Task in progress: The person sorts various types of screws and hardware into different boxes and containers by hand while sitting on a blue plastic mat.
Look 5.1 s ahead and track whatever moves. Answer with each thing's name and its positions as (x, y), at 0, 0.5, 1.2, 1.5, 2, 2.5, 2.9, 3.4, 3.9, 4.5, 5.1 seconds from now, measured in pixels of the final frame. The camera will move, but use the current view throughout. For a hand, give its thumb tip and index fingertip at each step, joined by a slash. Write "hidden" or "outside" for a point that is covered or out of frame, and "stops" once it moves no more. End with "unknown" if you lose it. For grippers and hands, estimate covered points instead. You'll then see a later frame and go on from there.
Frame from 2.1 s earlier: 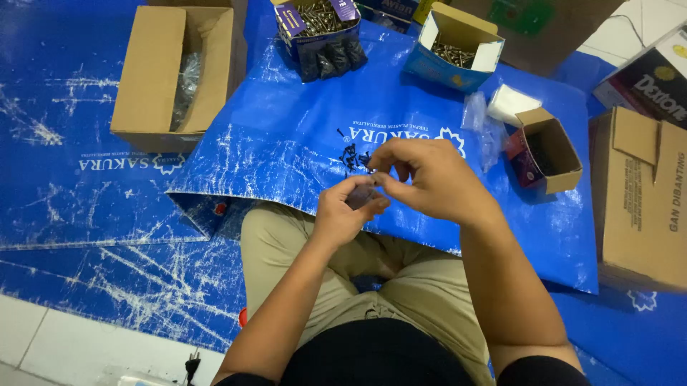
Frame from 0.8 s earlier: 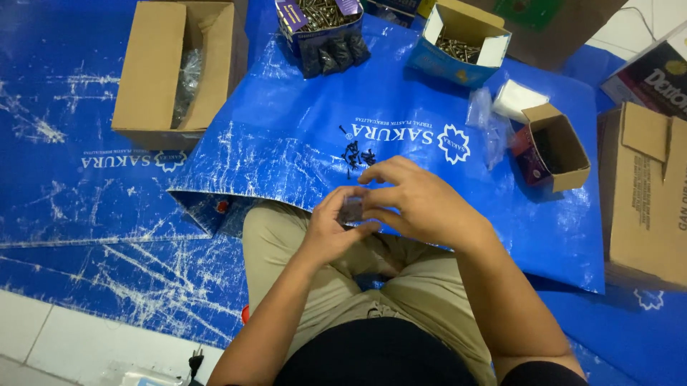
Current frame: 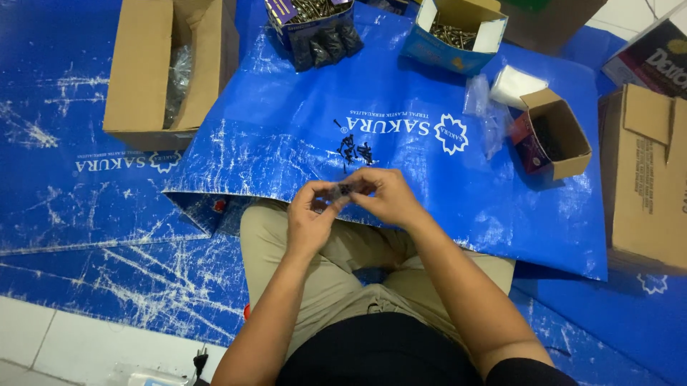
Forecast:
small clear plastic bag of black screws: (340, 191) (332, 190) (340, 182) (321, 178) (322, 178) (329, 181) (336, 183) (343, 183) (348, 185) (404, 190) (433, 209)
left hand: (348, 201)/(335, 189) (339, 196)/(333, 176) (359, 192)/(346, 158) (333, 172)/(334, 165) (342, 175)/(327, 154) (349, 180)/(339, 162) (361, 184)/(348, 164) (366, 184)/(355, 163) (369, 185)/(355, 159) (405, 209)/(401, 183) (435, 224)/(435, 205)
right hand: (352, 197)/(346, 186) (342, 202)/(345, 172) (352, 189)/(365, 152) (349, 185)/(351, 147) (366, 155)/(359, 152) (376, 151)/(371, 146) (376, 140)/(389, 130) (361, 159)/(376, 146) (370, 166)/(375, 148) (419, 197)/(428, 169) (441, 227)/(456, 197)

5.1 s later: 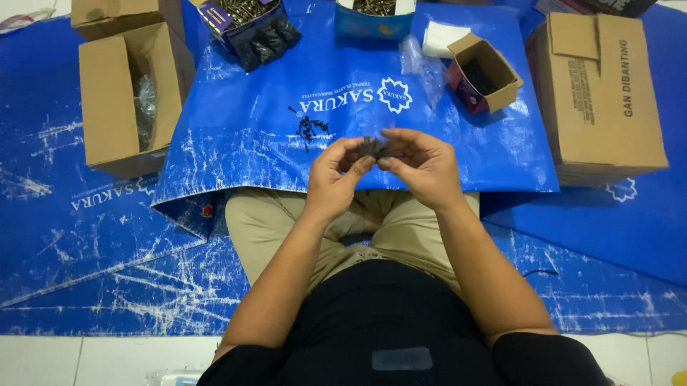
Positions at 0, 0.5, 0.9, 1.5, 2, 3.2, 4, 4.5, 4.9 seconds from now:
small clear plastic bag of black screws: (371, 149) (380, 156) (380, 157) (379, 156) (381, 168) hidden (414, 167) (406, 159) (401, 162)
left hand: (375, 160)/(371, 145) (380, 166)/(371, 151) (380, 165)/(378, 147) (376, 162)/(378, 150) (381, 172)/(385, 145) (403, 176)/(397, 178) (339, 128)/(336, 115) (313, 134)/(311, 127) (310, 140)/(312, 129)
right hand: (383, 163)/(388, 134) (381, 174)/(386, 142) (381, 172)/(385, 146) (384, 169)/(389, 149) (388, 177)/(384, 157) (374, 196)/(377, 182) (394, 159)/(404, 153) (381, 155)/(396, 148) (374, 166)/(391, 148)

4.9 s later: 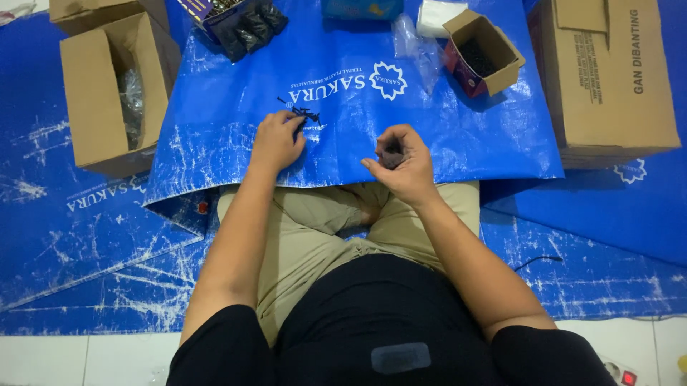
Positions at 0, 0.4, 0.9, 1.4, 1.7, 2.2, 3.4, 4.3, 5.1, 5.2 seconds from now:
small clear plastic bag of black screws: (392, 157) (387, 158) (387, 158) (387, 148) (387, 147) (385, 150) (379, 158) (363, 159) (356, 159) (358, 160)
left hand: (300, 132)/(301, 120) (293, 133)/(294, 124) (302, 105)/(300, 102) (383, 126)/(386, 117) (377, 125)/(384, 119) (373, 122)/(384, 111) (373, 148)/(376, 136) (371, 171)/(365, 142) (364, 166)/(359, 143) (363, 166)/(360, 143)
right hand: (363, 161)/(380, 142) (359, 165)/(372, 140) (360, 164)/(375, 135) (355, 152)/(373, 125) (354, 154)/(372, 127) (358, 155)/(375, 134) (353, 167)/(358, 135) (365, 170)/(377, 131) (366, 172)/(376, 158) (365, 172)/(375, 160)

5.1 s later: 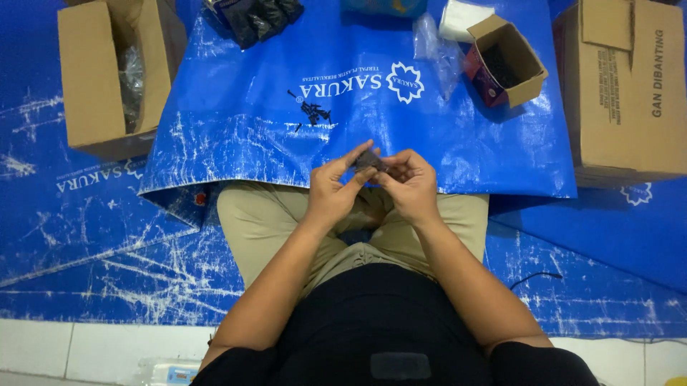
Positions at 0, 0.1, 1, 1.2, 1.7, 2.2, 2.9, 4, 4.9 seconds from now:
small clear plastic bag of black screws: (368, 162) (370, 163) (370, 168) (370, 174) (373, 165) (303, 164) (280, 171) (290, 167) (300, 159)
bunch of small black screws: (315, 112) (315, 112) (315, 112) (315, 112) (315, 112) (315, 112) hidden (309, 131) hidden
left hand: (378, 171)/(375, 147) (377, 171)/(376, 147) (382, 173)/(386, 147) (396, 183)/(388, 145) (396, 178)/(395, 151) (328, 157)/(314, 145) (298, 162)/(288, 156) (310, 160)/(301, 152) (323, 151)/(312, 143)
right hand: (376, 175)/(387, 161) (374, 175)/(386, 163) (374, 182)/(382, 164) (381, 180)/(383, 169) (374, 181)/(383, 159) (354, 154)/(359, 141) (292, 128)/(289, 112) (329, 124)/(319, 125) (290, 129)/(292, 114)

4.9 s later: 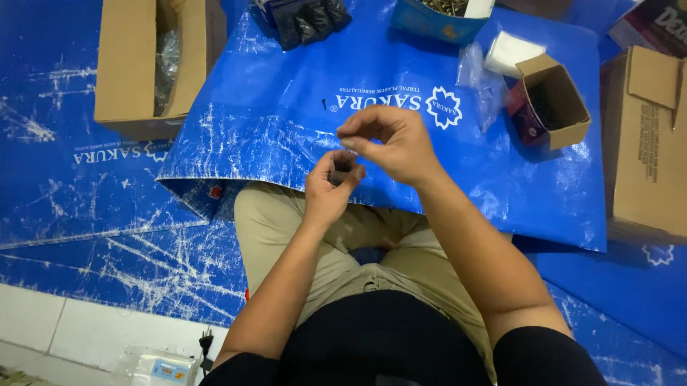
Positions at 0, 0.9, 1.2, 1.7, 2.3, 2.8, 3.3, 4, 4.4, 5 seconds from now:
small clear plastic bag of black screws: (339, 174) (291, 170) (291, 169) (302, 173) (306, 171) (317, 172) (336, 166) (345, 167) stops
left hand: (365, 169)/(355, 159) (313, 159)/(303, 154) (314, 162)/(305, 156) (324, 168)/(315, 161) (328, 166)/(321, 158) (336, 168)/(329, 160) (360, 162)/(351, 154) (369, 165)/(361, 158) stops
right hand: (344, 146)/(349, 131) (342, 175)/(335, 137) (351, 143)/(349, 142) (328, 121)/(316, 106) (365, 135)/(355, 135) (362, 129)/(361, 120) (356, 134)/(356, 119) (359, 143)/(354, 135) (357, 145)/(350, 137) (349, 138)/(340, 130)

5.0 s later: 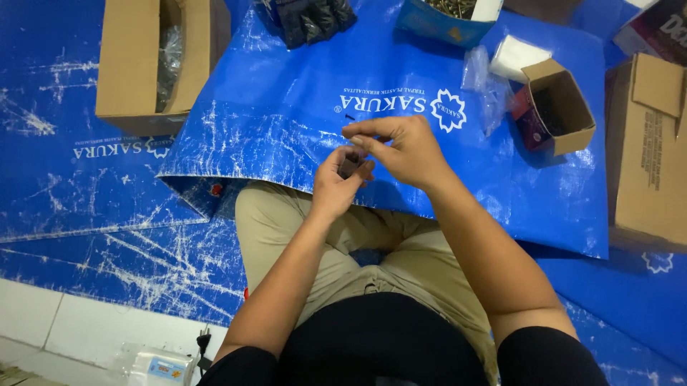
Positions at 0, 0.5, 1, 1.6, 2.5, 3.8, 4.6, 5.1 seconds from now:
small clear plastic bag of black screws: (349, 166) (313, 169) (307, 178) (320, 179) (332, 171) (348, 158) (363, 181) (422, 230)
left hand: (371, 165)/(364, 159) (336, 163)/(326, 161) (326, 167)/(325, 175) (339, 175)/(333, 169) (355, 169)/(344, 158) (371, 157)/(363, 148) (379, 170)/(372, 167) (417, 233)/(413, 224)
right hand: (355, 139)/(347, 130) (344, 129)/(342, 104) (365, 147)/(362, 145) (375, 141)/(375, 147) (376, 130)/(372, 124) (359, 140)/(362, 128) (360, 206)/(368, 152) (406, 240)/(405, 201)

